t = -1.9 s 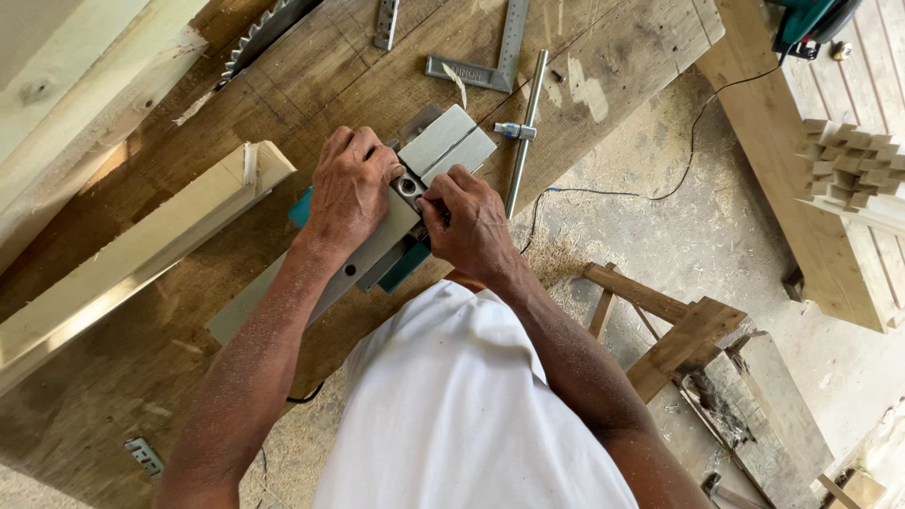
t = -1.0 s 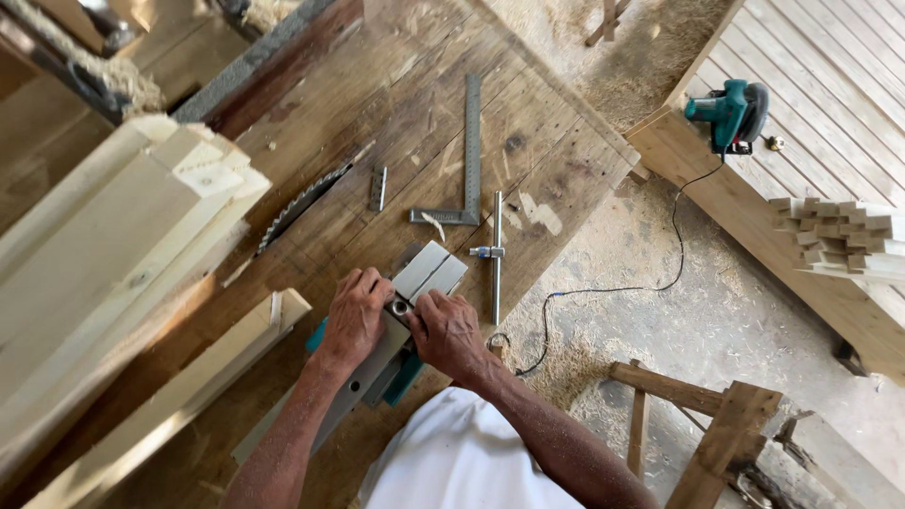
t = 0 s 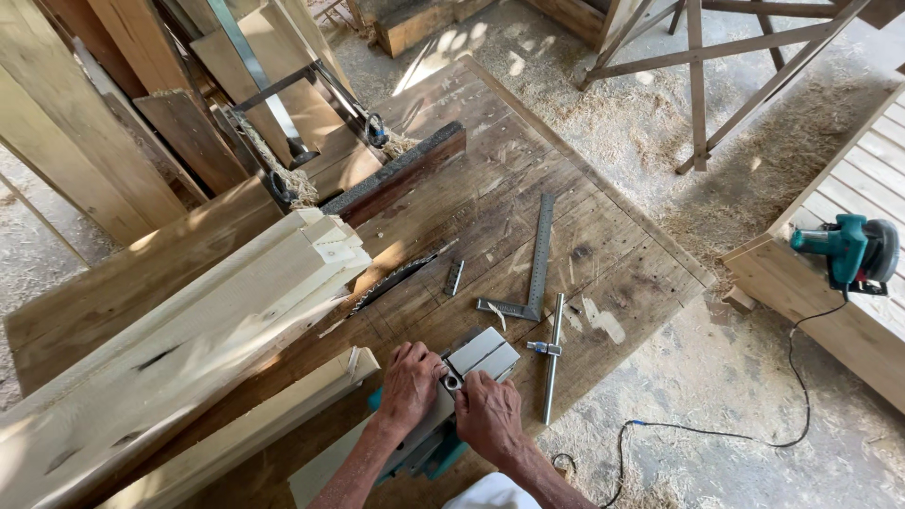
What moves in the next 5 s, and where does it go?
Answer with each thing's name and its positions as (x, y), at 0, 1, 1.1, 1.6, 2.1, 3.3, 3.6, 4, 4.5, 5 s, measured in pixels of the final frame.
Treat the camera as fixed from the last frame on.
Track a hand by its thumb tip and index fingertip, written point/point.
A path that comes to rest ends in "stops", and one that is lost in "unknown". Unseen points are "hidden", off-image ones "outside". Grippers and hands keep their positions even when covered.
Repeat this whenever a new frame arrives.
teal and silver electric planer: (421, 417) (423, 397) (419, 405) (409, 406) (407, 414) (396, 410) (398, 409) (402, 407) (409, 398) (406, 397)
left hand: (444, 368)/(436, 369) (434, 351)/(434, 356) (437, 351)/(434, 353) (431, 353)/(427, 345) (435, 351)/(432, 345) (427, 345)/(429, 339) (428, 345)/(427, 339) (426, 344)/(425, 336) (421, 343)/(420, 336) (420, 344)/(417, 339)
right hand: (459, 391)/(470, 395) (570, 286)/(573, 288) (569, 283)/(569, 288) (443, 369)/(434, 360) (447, 374)/(442, 370) (432, 367)/(429, 358) (434, 364)/(432, 358) (432, 366)/(442, 359) (429, 364)/(444, 360) (428, 364)/(429, 359)

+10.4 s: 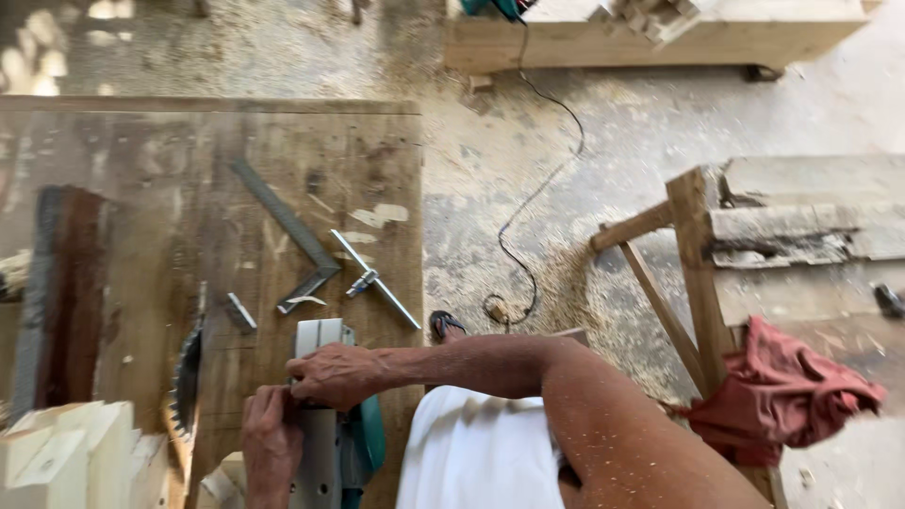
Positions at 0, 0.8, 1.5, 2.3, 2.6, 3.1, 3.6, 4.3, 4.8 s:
metal try square: (298, 233) (298, 233) (298, 233) (298, 233) (298, 233) (298, 233) (338, 195) (244, 280) (220, 393)
teal and silver electric planer: (325, 438) (318, 444) (321, 425) (322, 438) (323, 428) (330, 416) (331, 392) (298, 420) (298, 420)
left hand: (286, 400)/(291, 389) (293, 398)/(297, 378) (300, 378)/(306, 357) (314, 374)/(314, 369) (312, 368)/(310, 371) (311, 327)/(310, 330) (356, 268)/(349, 250) (232, 337)/(218, 334) (230, 439)/(168, 439)
right hand: (320, 404)/(311, 394) (317, 391)/(307, 384) (330, 380)/(314, 368) (331, 373)/(335, 364) (337, 346)/(338, 349) (354, 370)/(359, 366) (357, 364)/(352, 362) (276, 284)/(254, 259) (285, 343)/(287, 340)

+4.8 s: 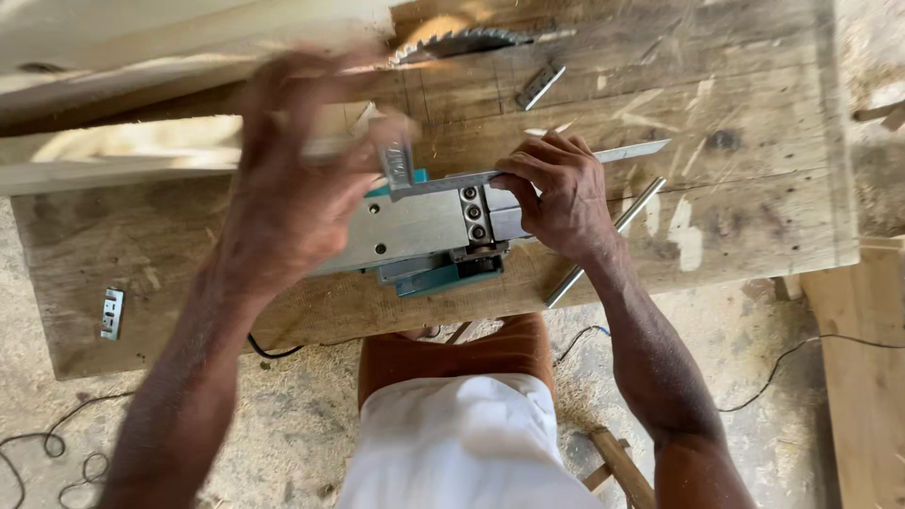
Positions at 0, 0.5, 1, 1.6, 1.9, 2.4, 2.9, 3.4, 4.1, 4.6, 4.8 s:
metal try square: (481, 177) (435, 224) (439, 246) (447, 225) (448, 227) (446, 229) (444, 236) (440, 239) (443, 284) stops
teal and silver electric planer: (417, 233) (417, 261) (411, 274) (412, 263) (410, 262) (410, 263) (411, 266) stops
left hand: (391, 177)/(388, 113) (384, 227)/(375, 206) (381, 225)/(371, 213) (387, 212)/(377, 197) (388, 216)/(381, 205) (390, 216)/(378, 207) (390, 219)/(381, 206) (387, 219)/(377, 207) (388, 260)/(379, 249) (395, 262)/(387, 244) (393, 262)/(386, 242)
right hand: (498, 176)/(502, 178) (477, 215)/(461, 207) (499, 295)/(502, 272) (473, 307)/(478, 291) (471, 308)/(473, 292) (472, 309)/(469, 291) (472, 311)/(466, 292) (470, 310)/(471, 295) (470, 302)/(478, 284) (469, 306)/(475, 291) (470, 308)/(474, 292)

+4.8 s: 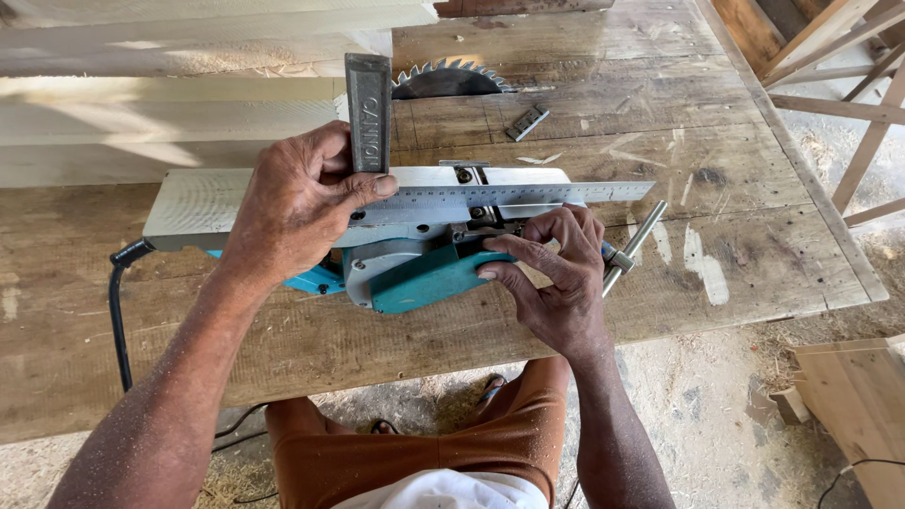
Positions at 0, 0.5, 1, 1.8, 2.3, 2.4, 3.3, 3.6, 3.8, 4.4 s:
metal try square: (467, 195) (464, 195) (462, 186) (649, 165) (655, 196) stops
teal and silver electric planer: (390, 229) (388, 230) (386, 219) (389, 206) (393, 215) (401, 219) (423, 203) (433, 213) (423, 218) (391, 214)
left hand: (384, 189)/(379, 164) (387, 189)/(377, 168) (388, 172)/(378, 158) (464, 152)/(454, 156) (482, 161)/(486, 163) (470, 160)/(478, 160) (483, 147)/(487, 144) (498, 152)/(504, 144) (483, 153)/(487, 146) (472, 155)/(463, 148)
right hand: (479, 279)/(489, 245) (479, 277)/(480, 245) (480, 264)/(484, 231) (669, 194)/(683, 198) (506, 180)/(511, 173) (487, 176)/(497, 189) (441, 193)/(438, 200) (475, 183)/(468, 193) (508, 169)/(505, 179) (516, 167)/(495, 163)

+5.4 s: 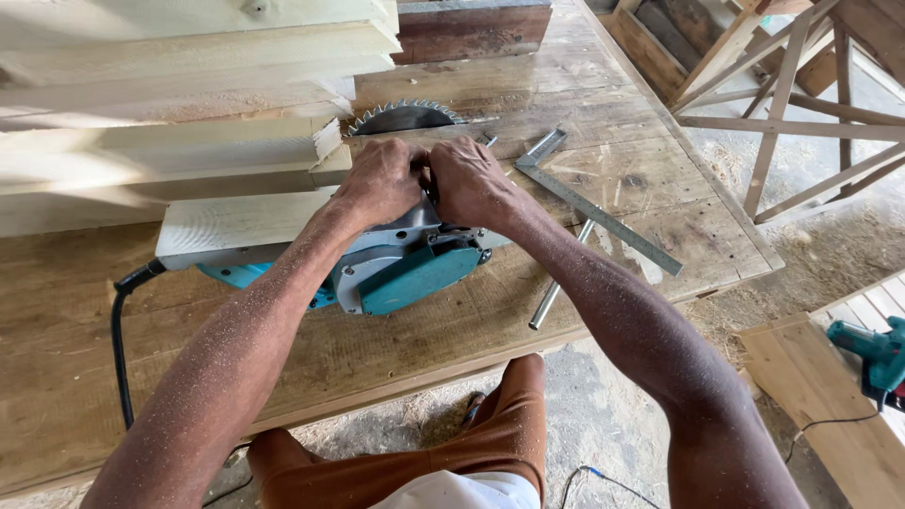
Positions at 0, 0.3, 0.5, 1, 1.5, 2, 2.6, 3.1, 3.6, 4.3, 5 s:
left hand: (411, 179)/(427, 175) (417, 177)/(431, 171) (413, 175)/(427, 169) (427, 183)/(420, 186) (429, 187)/(422, 193) (410, 186)/(418, 192) (416, 189)/(418, 193) (423, 187)/(423, 190) (423, 184)/(422, 191) (428, 196)/(426, 190) (434, 190)/(432, 188)
right hand: (440, 191)/(437, 188) (448, 184)/(441, 191) (440, 176)/(448, 193) (444, 201)/(442, 205) (437, 214)/(448, 227) (455, 209)/(450, 203) (453, 225)/(454, 221) (454, 224)/(452, 219) (456, 224)/(451, 218) (454, 224)/(450, 220) (449, 219)/(439, 216)

